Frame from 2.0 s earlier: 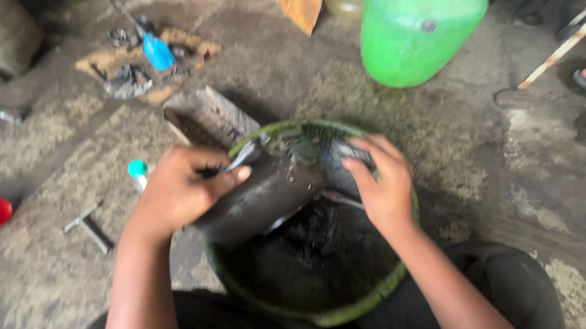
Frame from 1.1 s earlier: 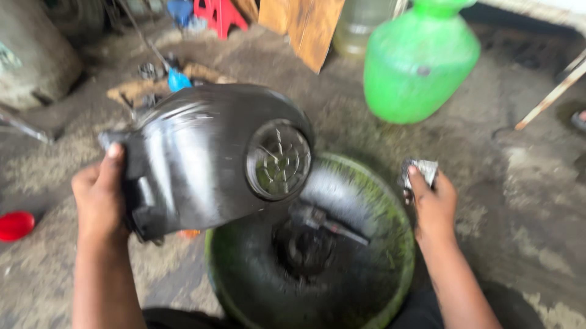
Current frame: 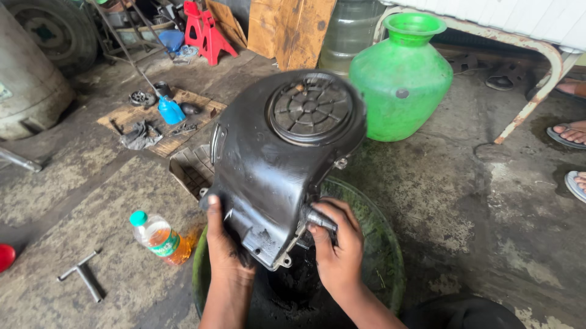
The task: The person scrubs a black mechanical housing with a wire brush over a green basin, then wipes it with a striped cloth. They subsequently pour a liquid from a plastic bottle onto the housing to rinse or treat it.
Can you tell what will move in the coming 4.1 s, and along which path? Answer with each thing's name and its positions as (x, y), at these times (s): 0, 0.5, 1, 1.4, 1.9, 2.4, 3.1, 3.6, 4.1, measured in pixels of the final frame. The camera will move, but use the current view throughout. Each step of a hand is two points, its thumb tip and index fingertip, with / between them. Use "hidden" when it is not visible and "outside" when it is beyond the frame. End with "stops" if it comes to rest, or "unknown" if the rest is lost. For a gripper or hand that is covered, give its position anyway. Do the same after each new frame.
black fan cover housing: (279, 160) (275, 167) (278, 192) (276, 186) (267, 198) (260, 196) (268, 187) (268, 192) (270, 195)
small wire scrub brush: (320, 219) (350, 190) (332, 198) (329, 233) (328, 198) (317, 202) (325, 213) (338, 215) (324, 219)
left hand: (215, 197)/(235, 188) (254, 237)/(260, 234) (245, 244)/(250, 241) (244, 242)/(248, 230) (241, 242)/(236, 239) (234, 240)/(238, 238) (238, 237)/(242, 238) (239, 231)/(242, 232) (238, 233)/(239, 234)
right hand: (309, 222)/(314, 203) (341, 197)/(343, 179) (330, 211)/(337, 193) (320, 240)/(323, 228) (317, 199)/(322, 192) (310, 214)/(309, 202) (317, 216)/(327, 206) (330, 215)/(340, 205) (325, 226)/(326, 210)

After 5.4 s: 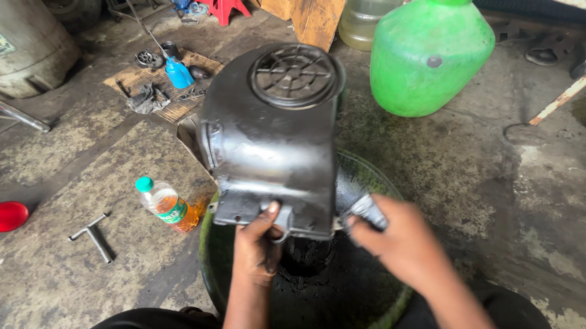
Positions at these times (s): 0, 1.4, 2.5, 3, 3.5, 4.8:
black fan cover housing: (273, 139) (230, 144) (236, 150) (244, 154) (251, 151) (251, 163)
small wire scrub brush: (365, 212) (329, 218) (309, 274) (348, 217) (351, 197) (357, 208)
left hand: (274, 205)/(268, 197) (252, 197)/(239, 185) (250, 195)/(237, 182) (257, 198)/(242, 181) (264, 197)/(249, 182) (266, 198)/(255, 190)
right hand: (351, 225)/(356, 225) (324, 226)/(335, 211) (321, 291)/(314, 284) (340, 218)/(336, 214) (339, 205)/(348, 203) (349, 212)/(355, 208)

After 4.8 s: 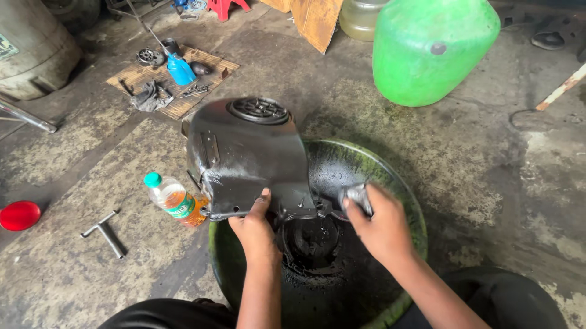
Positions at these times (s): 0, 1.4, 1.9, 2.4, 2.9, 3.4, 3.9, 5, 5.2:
black fan cover housing: (251, 157) (223, 158) (281, 146) (320, 156) (349, 130) (326, 94) (315, 100) (295, 98) (292, 95)
small wire scrub brush: (357, 198) (319, 229) (408, 168) (315, 208) (347, 185) (353, 192) (346, 223) (358, 106) (364, 124)
left hand: (267, 191)/(256, 184) (262, 186)/(245, 173) (277, 203)/(265, 182) (315, 223)/(315, 205) (331, 225)/(332, 216) (313, 223)/(311, 176) (311, 222)/(304, 177) (306, 227)/(290, 175) (304, 225)/(289, 173)
right hand: (349, 203)/(356, 199) (323, 230)/(332, 216) (400, 170)/(416, 155) (339, 198)/(326, 186) (371, 189)/(353, 164) (341, 204)/(350, 182) (351, 229)/(354, 207) (380, 109)/(366, 89) (382, 124)/(369, 104)

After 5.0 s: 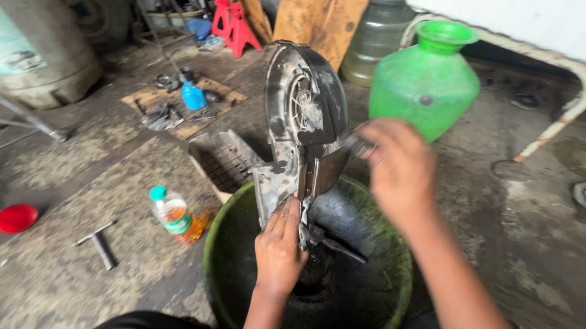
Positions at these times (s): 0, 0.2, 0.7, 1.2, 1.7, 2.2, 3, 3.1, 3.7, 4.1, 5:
black fan cover housing: (304, 133) (302, 130) (303, 149) (390, 172) (347, 161) (342, 173) (248, 155) (249, 154) (252, 152) (255, 150) (262, 175)
small wire scrub brush: (357, 144) (361, 159) (366, 155) hidden hidden hidden (303, 235) (288, 241) (322, 255) (293, 249) hidden
left hand: (303, 248)/(294, 198) (301, 246)/(293, 196) (291, 246)/(294, 201) (343, 271)/(354, 234) (348, 251)/(343, 239) (332, 288)/(320, 246) (204, 159)/(207, 192) (211, 161)/(209, 194) (217, 164)/(199, 196) (218, 169)/(220, 190) (257, 185)/(251, 201)
right hand: (375, 149)/(364, 132) (375, 160)/(365, 144) (383, 166)/(369, 146) (359, 179)/(359, 169) (349, 165)/(344, 153) (370, 166)/(359, 150) (299, 238)/(303, 229) (287, 247)/(289, 239) (325, 268)/(325, 255) (290, 254)/(293, 242) (325, 176)/(313, 160)

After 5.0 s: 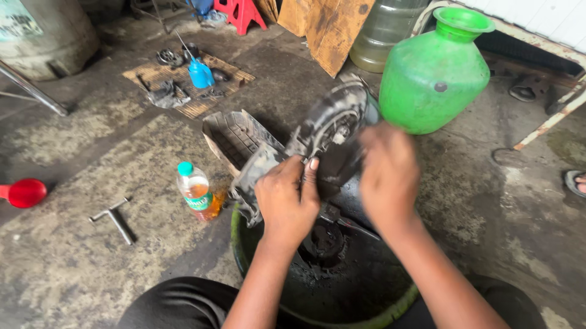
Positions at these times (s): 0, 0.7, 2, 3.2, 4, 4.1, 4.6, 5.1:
black fan cover housing: (316, 151) (329, 149) (324, 160) (361, 180) (334, 181) (327, 182) (336, 187) (340, 167)
small wire scrub brush: hidden (334, 199) (341, 171) hidden (382, 212) (435, 172) (453, 168) (366, 209)
left hand: (312, 161)/(303, 177) (307, 158)/(300, 174) (309, 160)/(321, 170) (281, 157)/(288, 168) (261, 157)/(261, 177) (252, 166)/(261, 181) (262, 162)/(268, 179) (262, 156)/(269, 170)
right hand: (375, 152)/(366, 136) (346, 190)/(340, 186) (344, 179)/(340, 160) (435, 185)/(439, 173) (409, 189)/(411, 177) (441, 173)/(448, 152) (449, 169)/(451, 153) (374, 199)/(373, 194)

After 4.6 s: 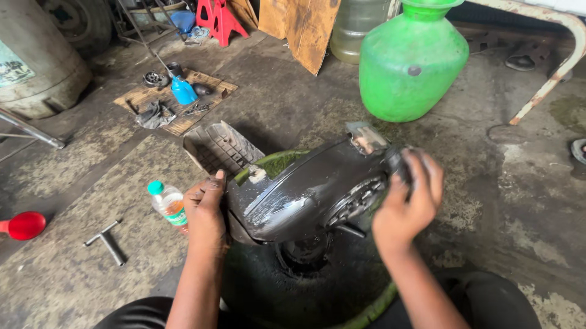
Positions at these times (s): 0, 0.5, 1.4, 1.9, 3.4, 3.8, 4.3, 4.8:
black fan cover housing: (307, 192) (308, 171) (301, 212) (308, 259) (296, 170) (287, 172) (278, 184) (281, 178)
small wire scrub brush: (397, 166) (309, 218) (388, 178) (339, 189) (391, 156) (369, 175) (363, 171) (333, 205)
left hand: (217, 176)/(224, 193) (218, 171)/(226, 183) (183, 174)/(224, 154) (193, 162)/(236, 158) (340, 222)/(319, 212) (337, 212)/(315, 210) (331, 219)/(309, 216) (318, 219)/(308, 202)
right hand: (393, 167)/(394, 150) (318, 206)/(314, 201) (385, 184)/(388, 169) (346, 195)/(343, 181) (385, 164)/(388, 149) (373, 180)/(372, 163) (367, 187)/(366, 171) (348, 206)/(348, 190)

